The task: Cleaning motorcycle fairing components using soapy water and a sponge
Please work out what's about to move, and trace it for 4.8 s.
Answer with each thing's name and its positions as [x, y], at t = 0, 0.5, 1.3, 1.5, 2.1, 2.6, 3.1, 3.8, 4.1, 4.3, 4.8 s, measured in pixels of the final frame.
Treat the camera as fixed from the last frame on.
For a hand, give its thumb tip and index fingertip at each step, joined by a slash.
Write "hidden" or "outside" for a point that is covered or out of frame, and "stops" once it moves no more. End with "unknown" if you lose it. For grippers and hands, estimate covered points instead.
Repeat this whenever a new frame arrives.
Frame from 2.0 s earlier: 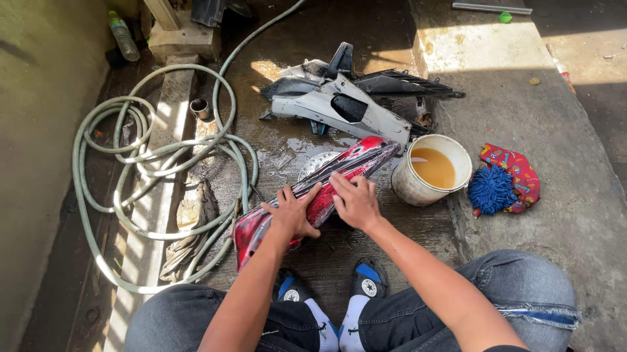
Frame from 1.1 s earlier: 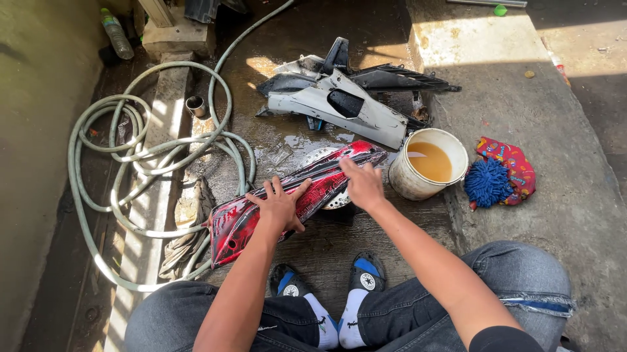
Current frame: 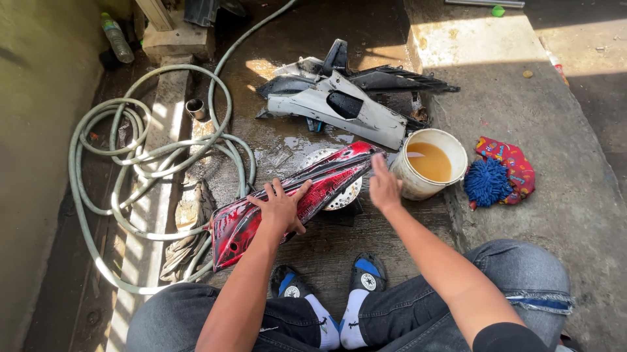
right hand: [374, 173]/[372, 154] [371, 189]/[359, 167] [378, 178]/[368, 160] [349, 186]/[334, 173] [367, 178]/[356, 160] [377, 179]/[366, 157] [368, 178]/[355, 157] [333, 193]/[315, 179] [357, 182]/[342, 162] [336, 194]/[317, 177] [343, 194]/[326, 176]

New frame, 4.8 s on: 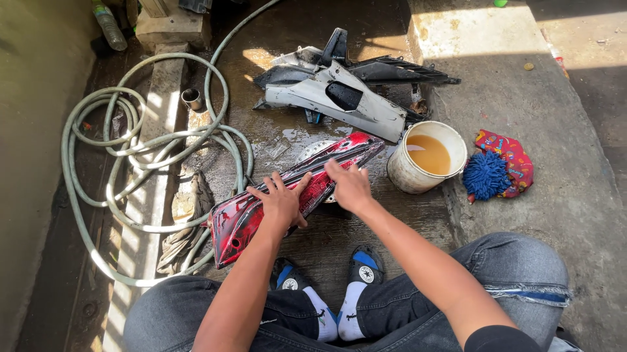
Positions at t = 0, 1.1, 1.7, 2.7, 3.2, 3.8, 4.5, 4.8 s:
right hand: [343, 184]/[327, 166] [341, 183]/[323, 169] [441, 142]/[430, 133] [374, 145]/[358, 125] [353, 171]/[342, 149] [333, 181]/[314, 162] [353, 171]/[335, 150] [343, 173]/[324, 159]

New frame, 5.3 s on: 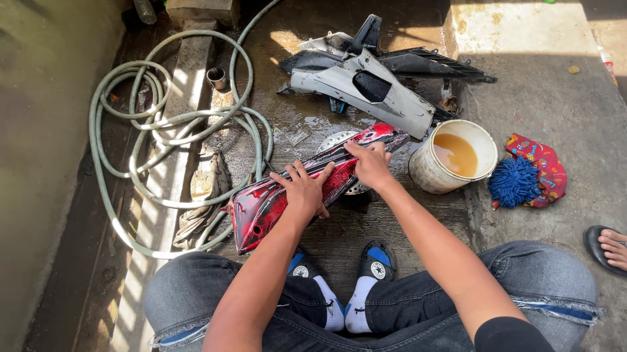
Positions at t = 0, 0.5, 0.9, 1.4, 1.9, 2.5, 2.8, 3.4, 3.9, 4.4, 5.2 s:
red and black motorcycle fairing panel: [313, 184] [313, 183] [314, 184] [332, 179] stops
left hand: [328, 220]/[328, 163] [328, 219]/[328, 163] [331, 218]/[328, 161] [351, 195]/[345, 166] [338, 222]/[329, 166] [341, 221]/[335, 165] stops
right hand: [364, 161]/[344, 148] [372, 162]/[359, 144] [392, 156]/[380, 137] [375, 156]/[363, 138] [374, 158]/[359, 141] [376, 159]/[362, 140] [377, 159]/[364, 142] [358, 169]/[341, 154] [367, 161]/[352, 147] [376, 158]/[363, 142] [360, 164]/[344, 152]

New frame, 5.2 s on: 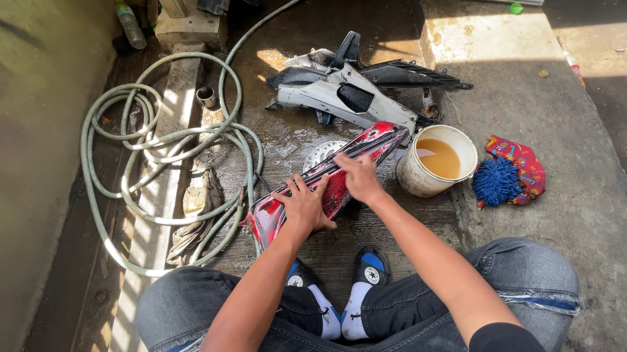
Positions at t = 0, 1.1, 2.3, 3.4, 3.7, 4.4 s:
right hand: [350, 171]/[333, 159] [356, 167]/[340, 156] [361, 170]/[347, 157] [368, 155]/[352, 141] [360, 159]/[343, 149] [349, 174]/[332, 164]

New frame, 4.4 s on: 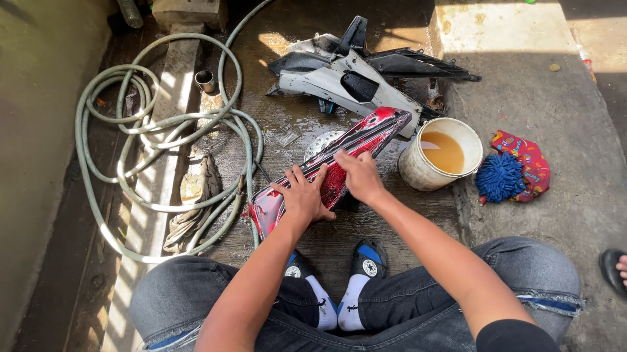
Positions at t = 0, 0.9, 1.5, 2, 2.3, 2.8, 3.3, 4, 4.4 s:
right hand: [350, 166]/[333, 156] [366, 156]/[350, 143] [346, 168]/[324, 159] [366, 151]/[351, 140] [444, 125]/[430, 112] [434, 163]/[426, 161] [394, 130]/[390, 115] [359, 165]/[336, 142] [354, 167]/[337, 149]

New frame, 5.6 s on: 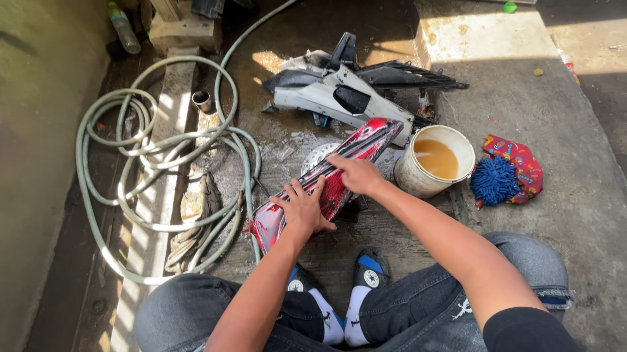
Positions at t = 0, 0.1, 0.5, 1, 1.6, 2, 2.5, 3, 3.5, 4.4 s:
left hand: [334, 229]/[320, 177] [335, 231]/[320, 177] [333, 225]/[321, 176] [333, 227]/[320, 177] [332, 226]/[321, 176] [333, 226]/[321, 176] [331, 221]/[322, 174] [320, 206]/[325, 173] [326, 216]/[323, 173] [332, 228]/[322, 175]
right hand: [347, 174]/[328, 157] [365, 160]/[350, 139] [356, 164]/[338, 148] [367, 157]/[353, 140] [353, 169]/[337, 152] [360, 161]/[348, 141] [351, 167]/[336, 152] [349, 170]/[330, 161] [339, 177]/[325, 161] [353, 161]/[347, 143]

